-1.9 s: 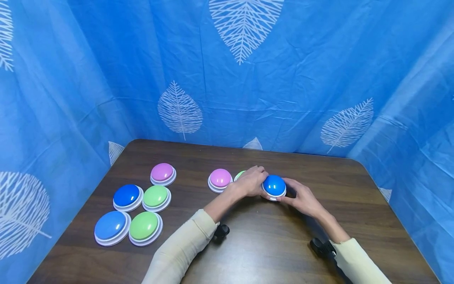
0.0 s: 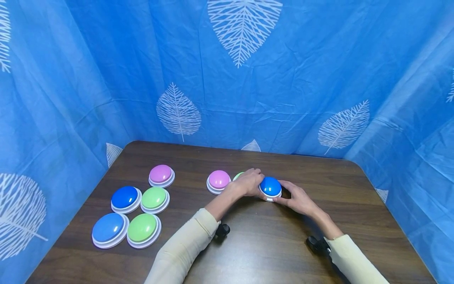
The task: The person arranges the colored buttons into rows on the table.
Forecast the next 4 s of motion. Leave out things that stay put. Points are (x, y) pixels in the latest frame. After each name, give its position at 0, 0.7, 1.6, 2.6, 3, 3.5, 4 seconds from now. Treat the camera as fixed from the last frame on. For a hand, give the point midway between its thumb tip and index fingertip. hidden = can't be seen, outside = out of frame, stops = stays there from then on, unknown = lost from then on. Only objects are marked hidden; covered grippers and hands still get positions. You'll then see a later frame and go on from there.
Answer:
left hand: (268, 189) (265, 187) (245, 182) (198, 196) (176, 205) (156, 218) (147, 225)
right hand: (277, 190) (277, 187) (257, 181) (211, 197) (195, 205) (180, 214) (168, 222)

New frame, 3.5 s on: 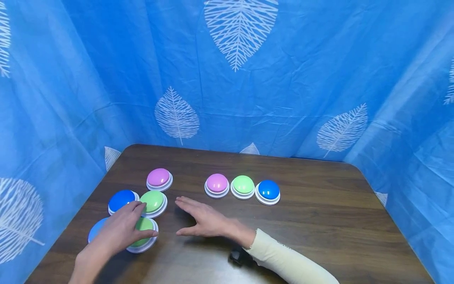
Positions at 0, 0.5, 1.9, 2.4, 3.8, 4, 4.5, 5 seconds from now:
green button with white base: (141, 234) (141, 234) (141, 233) (141, 233) (150, 222) (154, 220) (168, 213) (183, 209)
left hand: (152, 221) (144, 229) (139, 239) (139, 240) (150, 229) (154, 225) (167, 218) (182, 213)
right hand: (176, 218) (165, 225) (148, 236) (147, 236) (155, 224) (159, 221) (172, 215) (187, 211)

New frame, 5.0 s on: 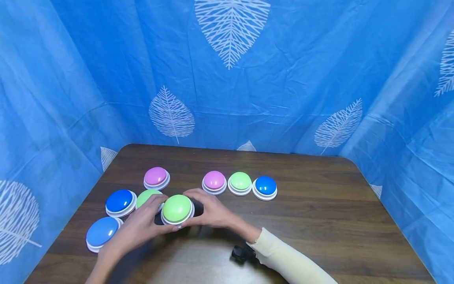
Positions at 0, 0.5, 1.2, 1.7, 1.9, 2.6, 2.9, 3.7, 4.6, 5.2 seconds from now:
green button with white base: (177, 210) (187, 204) (200, 200) (215, 195) (222, 193) (244, 191) (251, 189) (267, 187) (284, 187) (289, 187)
left hand: (176, 214) (185, 208) (197, 202) (212, 198) (218, 196) (240, 194) (247, 192) (263, 189) (279, 189) (284, 189)
right hand: (182, 211) (193, 205) (206, 200) (220, 197) (227, 194) (249, 193) (256, 192) (273, 188) (290, 188) (295, 188)

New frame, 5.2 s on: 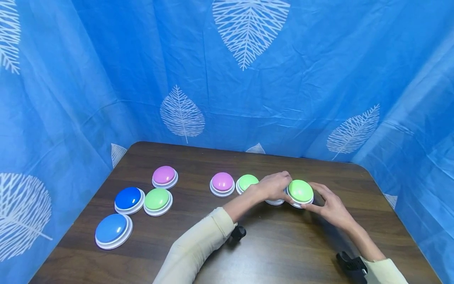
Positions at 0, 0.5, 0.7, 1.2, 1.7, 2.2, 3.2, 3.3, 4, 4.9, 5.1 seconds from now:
left hand: (294, 195) (297, 196) (297, 197) (296, 197) (296, 196) (295, 197) (296, 197) (296, 197) (294, 191) (269, 185) (264, 186)
right hand: (306, 194) (309, 195) (310, 196) (307, 197) (307, 196) (306, 198) (306, 198) (306, 198) (307, 189) (276, 186) (271, 186)

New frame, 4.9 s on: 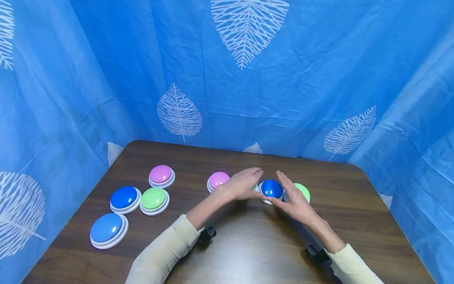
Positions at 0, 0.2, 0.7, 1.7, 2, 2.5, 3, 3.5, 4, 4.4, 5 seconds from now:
left hand: (267, 185) (261, 186) (241, 184) (197, 185) (186, 186) (168, 194) (158, 197) (155, 202) (154, 204) (154, 205) (157, 206)
right hand: (274, 186) (268, 186) (255, 186) (222, 189) (213, 191) (196, 195) (174, 201) (166, 202) (159, 204) (157, 202) (162, 204)

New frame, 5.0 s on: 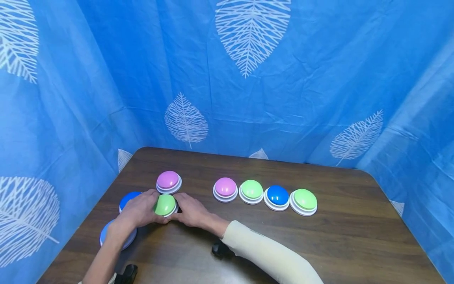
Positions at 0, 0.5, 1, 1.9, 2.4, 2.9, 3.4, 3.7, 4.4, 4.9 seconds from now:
green button with white base: (165, 206) (174, 201) (185, 197) (207, 197) (216, 205) (220, 210) (221, 212) stops
left hand: (164, 211) (174, 206) (184, 203) (207, 202) (215, 209) (217, 212) (218, 214) (218, 215) (210, 208) (196, 198)
right hand: (169, 208) (178, 202) (189, 199) (212, 199) (222, 206) (226, 211) (226, 214) (226, 214) (229, 210) (219, 196)

